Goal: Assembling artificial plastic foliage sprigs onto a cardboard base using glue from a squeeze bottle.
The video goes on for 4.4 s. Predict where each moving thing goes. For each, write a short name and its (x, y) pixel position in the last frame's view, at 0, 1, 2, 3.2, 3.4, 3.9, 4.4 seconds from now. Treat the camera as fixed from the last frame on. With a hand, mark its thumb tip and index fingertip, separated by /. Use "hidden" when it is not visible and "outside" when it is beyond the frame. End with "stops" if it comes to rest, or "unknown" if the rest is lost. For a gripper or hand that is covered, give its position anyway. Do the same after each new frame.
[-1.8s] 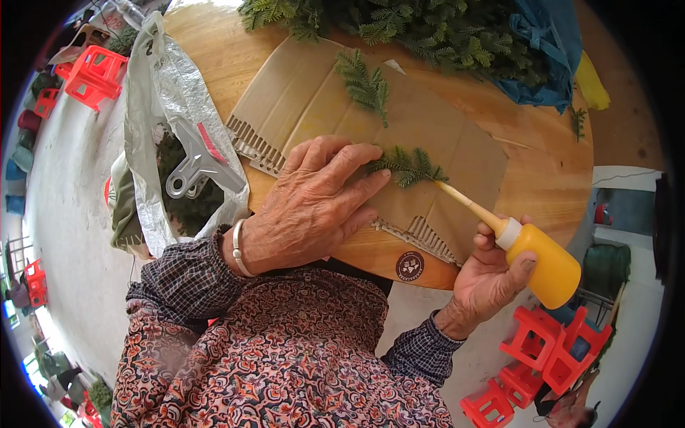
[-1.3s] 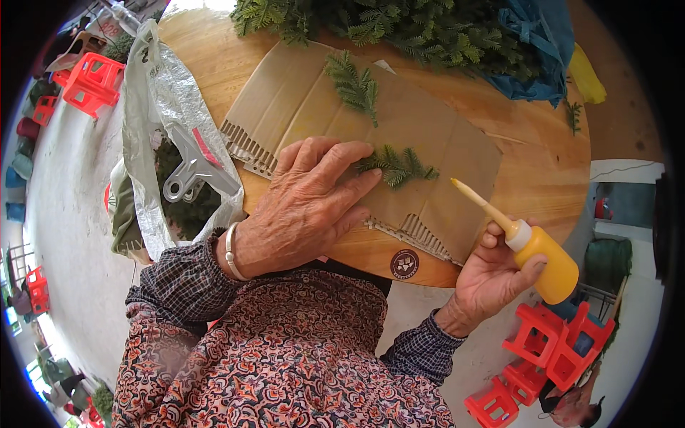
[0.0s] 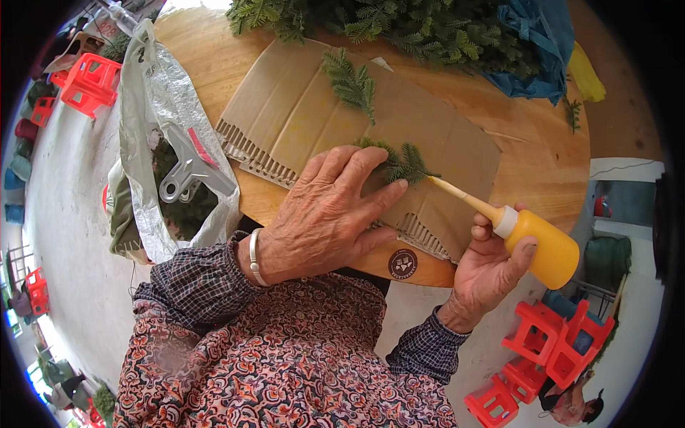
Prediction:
yellow glue squeeze bottle: (536, 245) (540, 252) (535, 284) (543, 277) (539, 278) (544, 261) (514, 243)
green fir sprig: (395, 164) (403, 166) (175, 180) hidden hidden hidden hidden
green fir sprig: (350, 82) (350, 82) (350, 82) (350, 82) (394, 144) (379, 160) (379, 162)
left hand: (382, 232)/(398, 188) (386, 232)/(402, 191) (158, 209)/(164, 206) (332, 136)/(359, 115) (351, 152)/(375, 134) (339, 217)/(359, 184) (341, 229)/(351, 191)
right hand: (533, 243)/(521, 205) (541, 249)/(529, 217) (540, 283)/(529, 246) (545, 273)/(533, 236) (541, 274)/(530, 238) (547, 267)/(537, 215) (516, 249)/(495, 191)

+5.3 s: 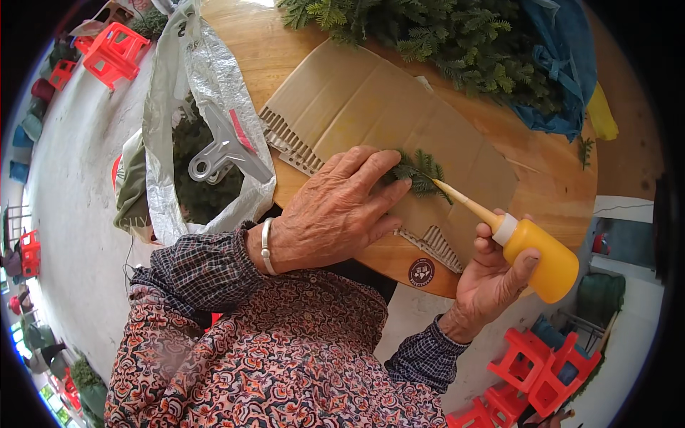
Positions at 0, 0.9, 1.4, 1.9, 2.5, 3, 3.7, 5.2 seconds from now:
yellow glue squeeze bottle: (535, 256) (539, 270) (539, 274) (541, 291) (544, 303) (547, 309) (561, 277) (543, 224)
green fir sprig: (417, 172) (429, 176) (432, 178) (387, 173) hidden hidden hidden hidden
green fir sprig: hidden hidden hidden hidden hidden (320, 13) (394, 168) (395, 166)
left hand: (390, 218)/(402, 186) (392, 218)/(410, 184) (395, 219)/(413, 184) (342, 219)/(362, 170) (169, 111)/(165, 96) (326, 11)/(317, 28) (375, 180)/(388, 138) (353, 188)/(376, 166)
right hand: (538, 256)/(527, 217) (542, 269)/(533, 236) (543, 276)/(534, 243) (548, 292)/(538, 260) (552, 303)/(543, 271) (553, 306)/(543, 275) (569, 283)/(555, 234) (561, 231)/(532, 188)

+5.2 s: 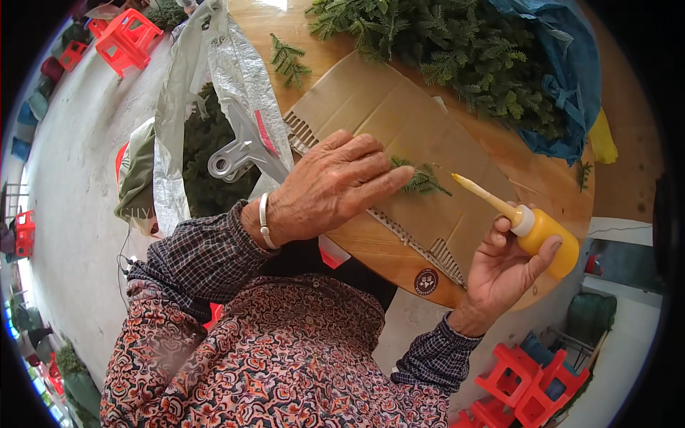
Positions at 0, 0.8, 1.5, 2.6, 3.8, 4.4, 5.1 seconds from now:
yellow glue squeeze bottle: (544, 240) (544, 245) (533, 219) (543, 221) (546, 229) (549, 232) (552, 249)
green fir sprig: (418, 179) (421, 176) (409, 173) (421, 170) (426, 173) (431, 173) (406, 169)
left hand: (378, 196)/(401, 177) (406, 221)/(417, 167) (399, 227)/(416, 180) (409, 223)/(428, 180) (410, 224)/(427, 180) (414, 224)/(430, 180) (377, 178)/(394, 151)
right hand: (559, 246)/(535, 208) (558, 249)/(536, 212) (536, 214)/(514, 188) (546, 215)/(525, 195) (550, 224)/(530, 206) (552, 228)/(537, 212) (558, 246)/(543, 226)

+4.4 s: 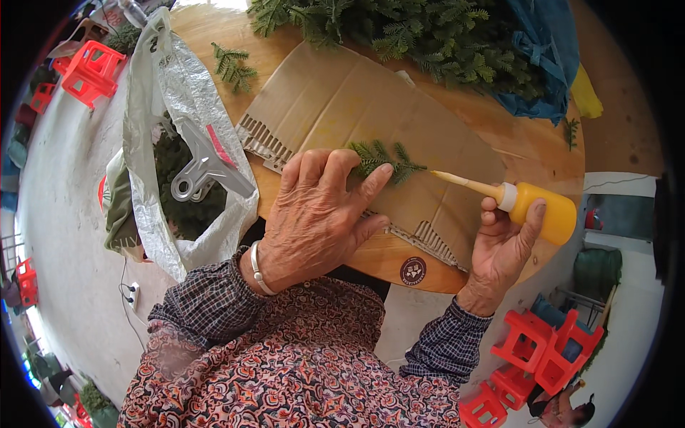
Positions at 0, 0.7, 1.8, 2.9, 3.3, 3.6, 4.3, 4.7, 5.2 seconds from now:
yellow glue squeeze bottle: (537, 210) (543, 230) (549, 254) (552, 236) (539, 246) (537, 245) (538, 250) (521, 289) (510, 273)
green fir sprig: (384, 162) (345, 166) hidden hidden hidden hidden hidden hidden hidden
green fir sprig: (232, 67) (232, 67) (232, 67) (375, 137) (391, 178) (388, 187) stops
left hand: (374, 221)/(383, 171) (316, 182)/(328, 149) (209, 92)/(213, 91) (323, 166)/(348, 146) (338, 205)/(361, 182) (342, 223)/(359, 197) (341, 225)/(361, 195) (340, 227)/(359, 200) (342, 228)/(362, 204)
right hand: (540, 205)/(521, 188) (550, 227)/(530, 204) (555, 256)/(540, 226) (568, 248)/(542, 194) (553, 262)/(524, 203) (548, 257)/(521, 204) (547, 262)/(523, 207) (524, 307)/(519, 223) (503, 279)/(506, 213)

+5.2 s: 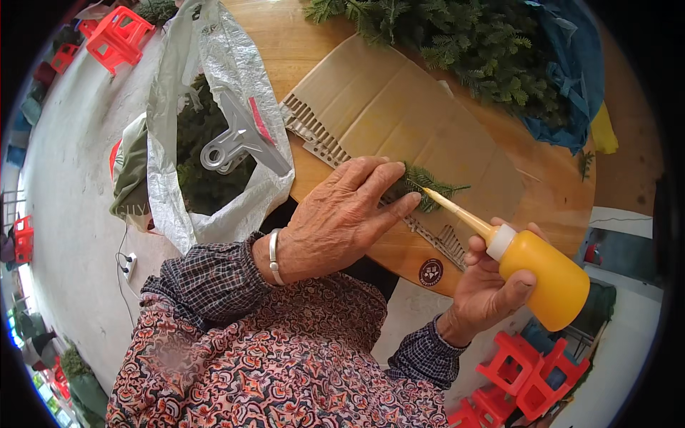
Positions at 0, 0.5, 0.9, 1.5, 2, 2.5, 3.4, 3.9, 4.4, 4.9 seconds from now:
yellow glue squeeze bottle: (537, 275) (538, 269) (548, 269) (565, 268) (558, 254) (558, 244) (560, 247) (561, 250) (560, 251) (563, 266)
green fir sprig: (425, 186) (425, 184) (422, 185) (430, 188) (437, 187) (444, 185) (448, 188) (450, 188) (447, 188) (445, 151)
left hand: (386, 217)/(410, 196) (387, 215)/(411, 194) (386, 214)/(410, 193) (388, 218)/(413, 199) (416, 224)/(440, 198) (420, 220)/(436, 196) (419, 220)/(442, 197) (421, 221)/(443, 197) (418, 219)/(439, 196) (396, 213)/(423, 172)
right hand: (534, 277)/(536, 223) (537, 267)/(534, 223) (544, 266)/(544, 225) (565, 272)/(555, 228) (563, 256)/(547, 219) (561, 245)/(545, 214) (565, 246)/(549, 220) (566, 250)/(550, 222) (564, 249)/(550, 224) (572, 264)/(559, 240)

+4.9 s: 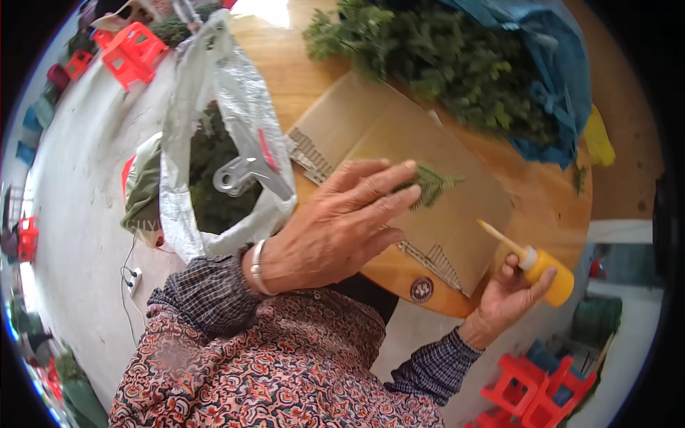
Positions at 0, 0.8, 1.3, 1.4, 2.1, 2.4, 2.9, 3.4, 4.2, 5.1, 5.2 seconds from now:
yellow glue squeeze bottle: (546, 274) (553, 290) (552, 282) (551, 279) (550, 276) (551, 266) (524, 246) (523, 252) (534, 259) (544, 260) (541, 261)
green fir sprig: hidden hidden (397, 127) (402, 160) (431, 189) (430, 188) (423, 186) (424, 185) hidden (431, 185) (431, 184)
left hand: (391, 235)/(412, 201) (346, 46)/(346, 36) (389, 138)/(379, 139) (397, 184)/(393, 181) (409, 217)/(426, 195) (408, 221)/(421, 197) stops
right hand: (554, 271)/(541, 252) (560, 288)/(548, 264) (557, 281)/(545, 257) (557, 279)/(544, 254) (557, 281)/(544, 250) (555, 270)/(539, 232) (512, 232)/(517, 207) (513, 242)/(518, 216) (529, 253)/(526, 228) (548, 258)/(537, 233) (549, 260)/(534, 235)

